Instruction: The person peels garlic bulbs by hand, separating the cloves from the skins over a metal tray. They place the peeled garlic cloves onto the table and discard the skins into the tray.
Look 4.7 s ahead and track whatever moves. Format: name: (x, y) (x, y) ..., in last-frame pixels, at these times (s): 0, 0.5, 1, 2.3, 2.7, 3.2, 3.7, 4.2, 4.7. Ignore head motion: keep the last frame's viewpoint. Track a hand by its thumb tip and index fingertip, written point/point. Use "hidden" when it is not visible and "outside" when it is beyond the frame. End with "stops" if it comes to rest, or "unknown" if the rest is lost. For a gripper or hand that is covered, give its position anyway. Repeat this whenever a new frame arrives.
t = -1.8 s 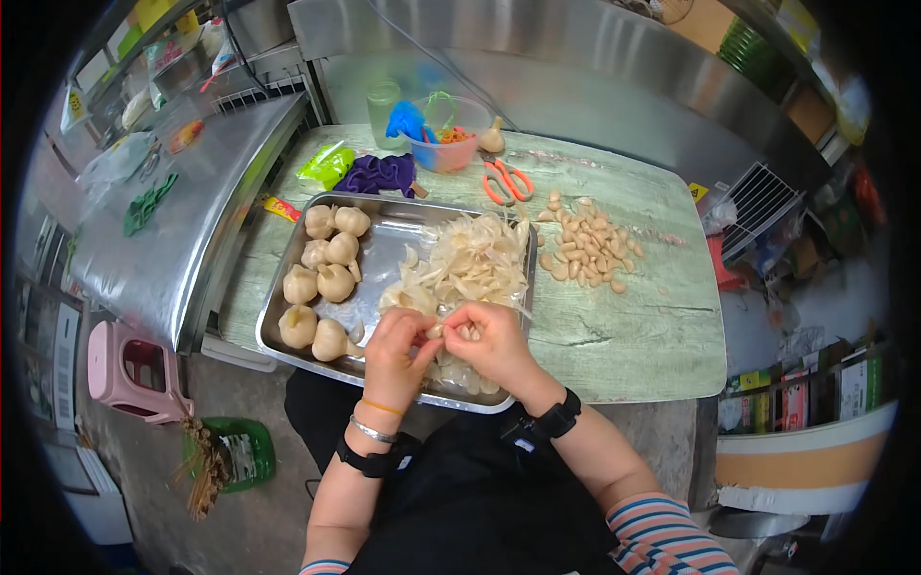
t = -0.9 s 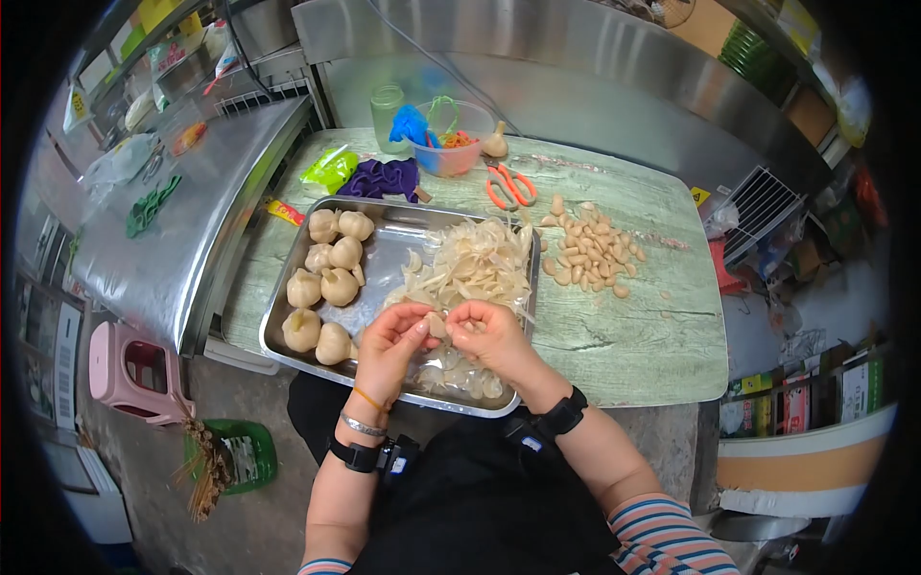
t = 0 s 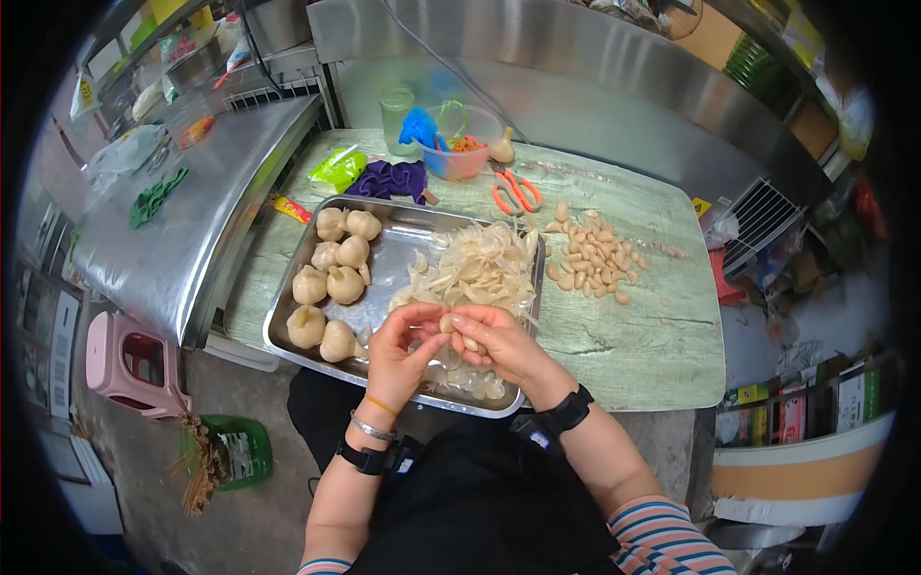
garlic clove: (448, 323) (553, 277) hidden hidden hidden hidden hidden hidden hidden
garlic bulb: (337, 342) (337, 342) (337, 342) (337, 342) (337, 342) (337, 342) (339, 343) (426, 329) (429, 336)
handful of papery garlic skins: (463, 377) (463, 377) (463, 377) (474, 289) (485, 263) stops
left hand: (448, 334)/(439, 305) (447, 337)/(443, 310) (420, 317)/(421, 308) (395, 315)/(394, 302) (371, 319)/(368, 305) (434, 352)/(442, 337) (369, 377)/(369, 364) (416, 322)/(413, 307) (421, 326)/(423, 316)
right hand: (456, 316)/(443, 324) (560, 249)/(544, 242) (633, 186)/(615, 192) (468, 273)/(462, 250) (407, 332)/(394, 321) (482, 342)/(457, 336) (352, 349)/(327, 344) (425, 323)/(425, 303) (433, 328)/(439, 315)

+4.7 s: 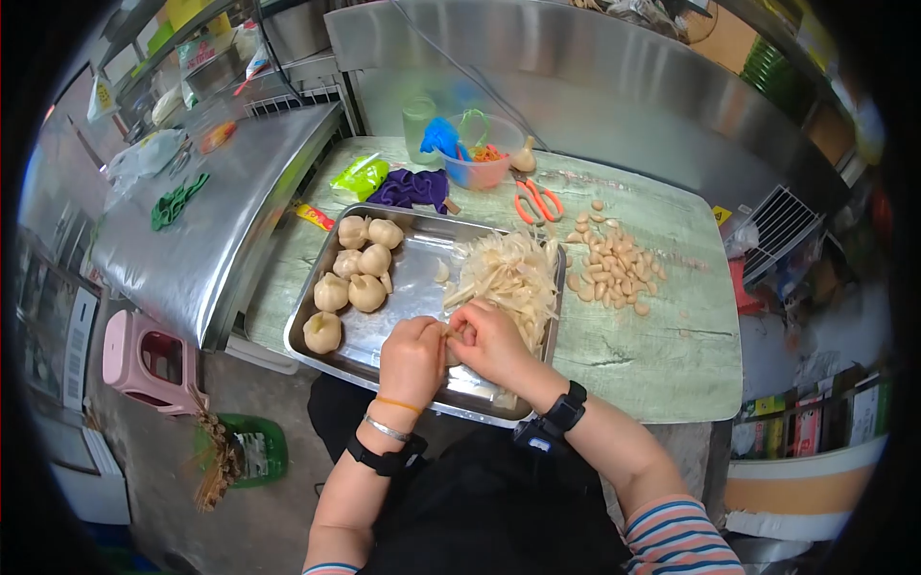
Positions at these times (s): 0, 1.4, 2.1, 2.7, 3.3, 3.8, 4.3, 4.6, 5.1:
garlic bulb: (449, 345) (428, 343) (444, 335) (446, 335) (448, 329) (428, 329) (443, 334) (449, 336) (442, 343)
left hand: (441, 335)/(444, 326) (382, 308)/(390, 308) (447, 335)/(435, 330) (456, 339)/(440, 326) (435, 332)/(446, 310) (425, 335)/(429, 298) (433, 317)/(447, 312) (424, 314)/(431, 313) (450, 335)/(450, 332)
right hand: (453, 337)/(459, 325) (451, 361)/(457, 351) (463, 325)/(466, 318) (466, 328)/(467, 310) (467, 325)/(464, 312) (485, 308)/(483, 298) (451, 335)/(454, 315) (469, 310)/(457, 304) (460, 319)/(451, 311)

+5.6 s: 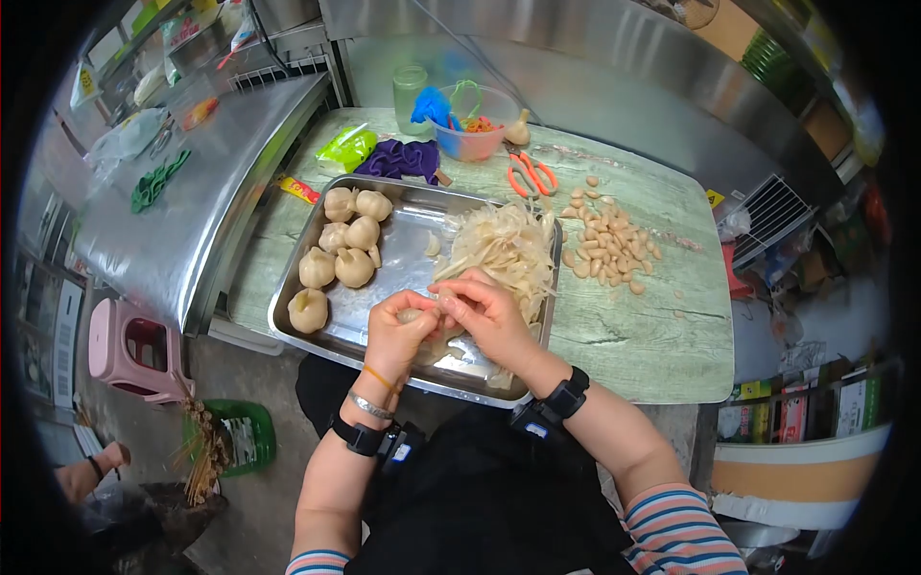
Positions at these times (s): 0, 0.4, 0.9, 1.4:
left hand: (436, 309)/(434, 307) (437, 312)/(436, 310) (440, 313)/(437, 312) (426, 294)/(428, 286)
right hand: (443, 298)/(433, 290) (448, 293)/(432, 290) (449, 288)/(438, 294) (460, 284)/(451, 288)

